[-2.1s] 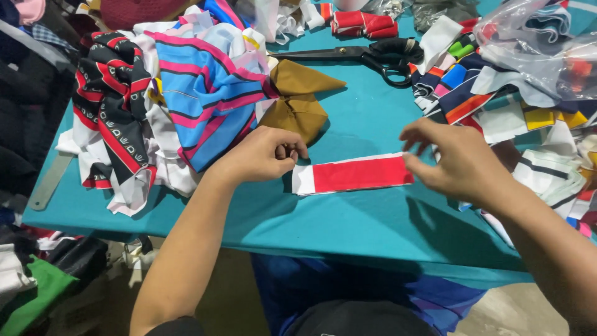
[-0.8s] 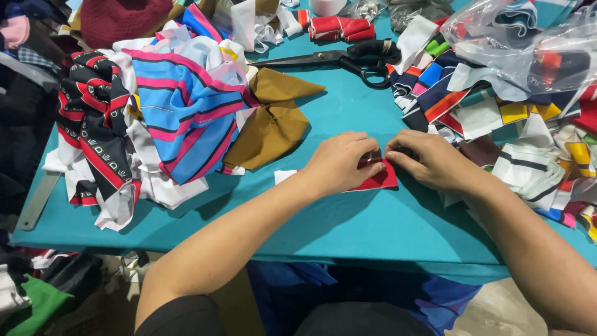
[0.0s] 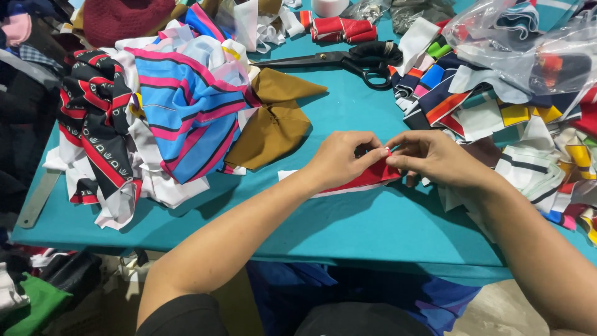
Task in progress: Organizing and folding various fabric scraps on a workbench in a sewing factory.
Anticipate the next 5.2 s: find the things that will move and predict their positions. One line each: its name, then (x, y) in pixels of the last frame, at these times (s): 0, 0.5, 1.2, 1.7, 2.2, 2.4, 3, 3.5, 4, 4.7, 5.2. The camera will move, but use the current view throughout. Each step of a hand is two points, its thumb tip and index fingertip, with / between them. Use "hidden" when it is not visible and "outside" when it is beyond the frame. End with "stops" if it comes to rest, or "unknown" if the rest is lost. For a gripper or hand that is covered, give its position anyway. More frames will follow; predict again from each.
red fabric strip with white edges: (368, 176) (367, 165) (382, 155) (391, 153) (407, 142) (392, 153) (355, 168) (368, 165) (372, 165) (368, 170) (364, 160)
left hand: (384, 150)/(382, 155) (369, 152)/(369, 145) (361, 167)/(363, 152) (369, 157)/(361, 149) (400, 159)/(399, 152) (369, 164)/(367, 163) (343, 154)/(345, 157) (378, 193)/(364, 156) (362, 187)/(362, 164) (359, 165)/(362, 140) (352, 157)/(353, 156)
right hand: (389, 163)/(383, 153) (406, 142)/(401, 124) (422, 126)/(429, 106) (429, 122)/(431, 104) (427, 122)/(430, 106) (421, 127)/(423, 111) (353, 175)/(345, 166) (402, 161)/(380, 130) (377, 172)/(367, 150) (380, 156)/(374, 152) (385, 158)/(373, 137)

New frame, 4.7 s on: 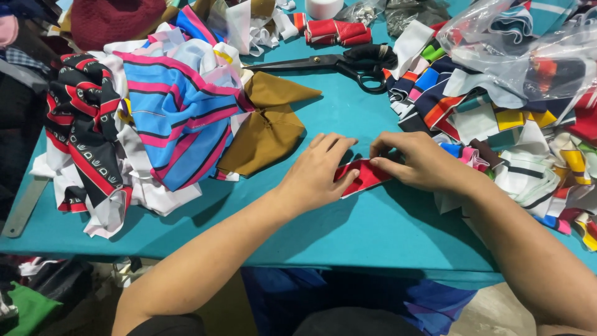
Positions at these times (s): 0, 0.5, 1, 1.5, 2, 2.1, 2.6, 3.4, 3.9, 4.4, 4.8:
red fabric strip with white edges: (363, 175) (359, 165) (359, 156) (360, 160) (359, 163) (357, 168) (358, 173) (355, 163) (356, 165) (351, 160) (355, 160)
left hand: (353, 170)/(356, 145) (346, 163)/(347, 161) (342, 155)/(340, 155) (351, 157)/(354, 140) (355, 151)/(352, 137) (351, 150)/(351, 137) (351, 153)/(356, 145) (353, 153)/(353, 147) (348, 149)/(349, 145) (347, 155)/(347, 145) (350, 154)/(353, 147)
right hand: (375, 161)/(369, 157) (379, 163)/(367, 142) (373, 158)/(365, 153) (364, 174)/(359, 149) (360, 159)/(359, 153) (356, 163)/(354, 155) (360, 161)/(348, 152) (359, 151)/(353, 135) (368, 149)/(358, 141) (371, 150)/(361, 130) (362, 151)/(359, 140)

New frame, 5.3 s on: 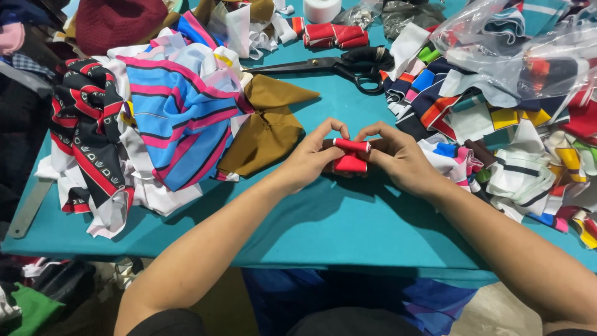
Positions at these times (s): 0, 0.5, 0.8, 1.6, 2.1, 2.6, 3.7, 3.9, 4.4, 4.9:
red fabric strip with white edges: (351, 155) (351, 152) (353, 150) (386, 112) (508, 70) (513, 27) (496, 42) stops
navy and orange striped fabric strip: (432, 106) (432, 106) (432, 106) (432, 106) (432, 106) (434, 100) (436, 100) (441, 100) (406, 123) (396, 131)
left hand: (344, 149)/(351, 138) (343, 146)/(344, 139) (351, 154)/(350, 137) (387, 120)/(391, 119) (431, 119)/(425, 123) (421, 122)/(423, 122) (413, 120)/(420, 112) (406, 115)/(417, 115) (362, 135)/(366, 135) (361, 155)/(353, 147)
right hand: (362, 150)/(354, 138) (370, 146)/(357, 132) (357, 153)/(354, 144) (389, 120)/(391, 104) (522, 82)/(528, 72) (517, 46)/(541, 30) (447, 95)/(452, 70) (461, 97)/(455, 71) (449, 112)/(432, 91) (437, 111)/(424, 95)

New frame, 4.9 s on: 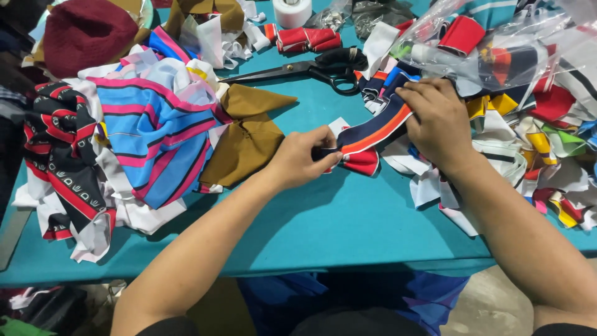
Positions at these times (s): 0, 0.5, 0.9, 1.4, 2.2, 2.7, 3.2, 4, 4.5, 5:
navy and orange striped fabric strip: (375, 129) (333, 145) (351, 129) (359, 123) (288, 122) (295, 127) (302, 127) (319, 139) (321, 143) (333, 146)
folded red fabric scrap: (360, 161) (360, 161) (360, 161) (360, 161) (357, 148) (391, 112) (410, 97) hidden hidden (403, 101)
left hand: (340, 157)/(331, 149) (331, 150)/(345, 130) (304, 119)/(320, 117) (331, 134)/(320, 113) (249, 99)/(258, 93) (283, 107)/(290, 108) (309, 122)/(311, 116) (332, 128)/(327, 129) (334, 135)/(333, 133) (330, 135)/(343, 131)
right hand: (412, 106)/(398, 91) (353, 154)/(339, 144) (388, 117)/(378, 92) (413, 105)/(398, 94) (350, 151)/(359, 134) (401, 118)/(396, 109) (399, 127)/(396, 93) (367, 138)/(338, 108) (376, 117)/(354, 108) (338, 145)/(335, 134)

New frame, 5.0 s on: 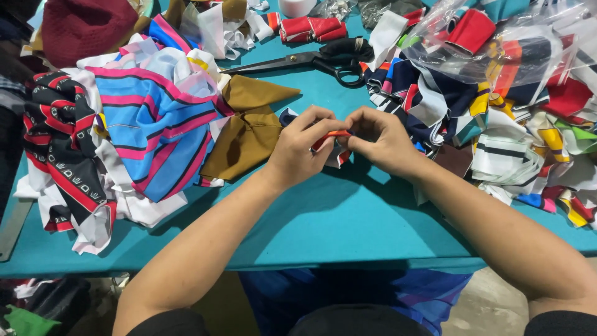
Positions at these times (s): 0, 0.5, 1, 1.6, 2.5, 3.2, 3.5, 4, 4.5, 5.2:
navy and orange striped fabric strip: (336, 143) (335, 132) (335, 136) (332, 137) (355, 122) (332, 134) (332, 137) (322, 113) (323, 120) (334, 141)
left hand: (333, 131)/(346, 127) (302, 119)/(319, 108) (316, 129)/(331, 122) (319, 119)/(326, 112) (343, 131)/(347, 130) (321, 121)/(324, 118) (323, 123)/(328, 135) (293, 101)/(307, 119) (290, 118)/(277, 67) (334, 140)/(337, 135)
right hand: (342, 142)/(339, 130) (351, 145)/(368, 136) (331, 146)/(334, 135) (331, 146)/(333, 145) (346, 130)/(344, 98) (333, 151)/(330, 123) (327, 152)/(321, 134) (341, 131)/(344, 120) (359, 132)/(358, 127) (357, 138)/(350, 120)

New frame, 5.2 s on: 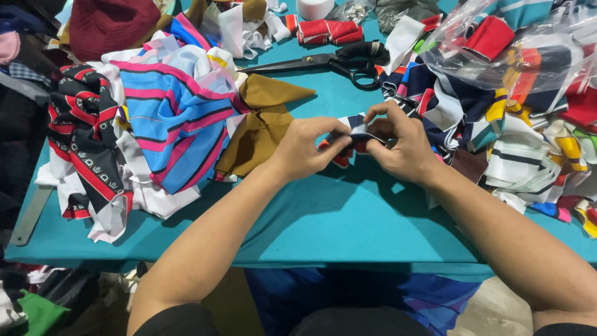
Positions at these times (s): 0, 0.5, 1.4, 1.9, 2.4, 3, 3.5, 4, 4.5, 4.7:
navy and orange striped fabric strip: (349, 141) (319, 127) (336, 131) (336, 136) (337, 137) (337, 151) (339, 156) (341, 154) (358, 147) (345, 149)
left hand: (350, 140)/(353, 135) (309, 111)/(307, 117) (331, 134)/(328, 132) (324, 132)/(345, 126) (330, 144)/(347, 131) (343, 138)/(361, 128) (327, 151)/(366, 132) (341, 137)/(353, 130) (369, 148)/(355, 138) (358, 139)/(347, 131)
right hand: (371, 139)/(366, 121) (356, 144)/(345, 132) (396, 127)/(367, 88) (386, 130)/(367, 124) (396, 128)/(387, 109) (371, 143)/(360, 119) (352, 162)/(353, 152) (354, 146)/(363, 141) (357, 139)/(361, 128) (355, 143)/(351, 128)

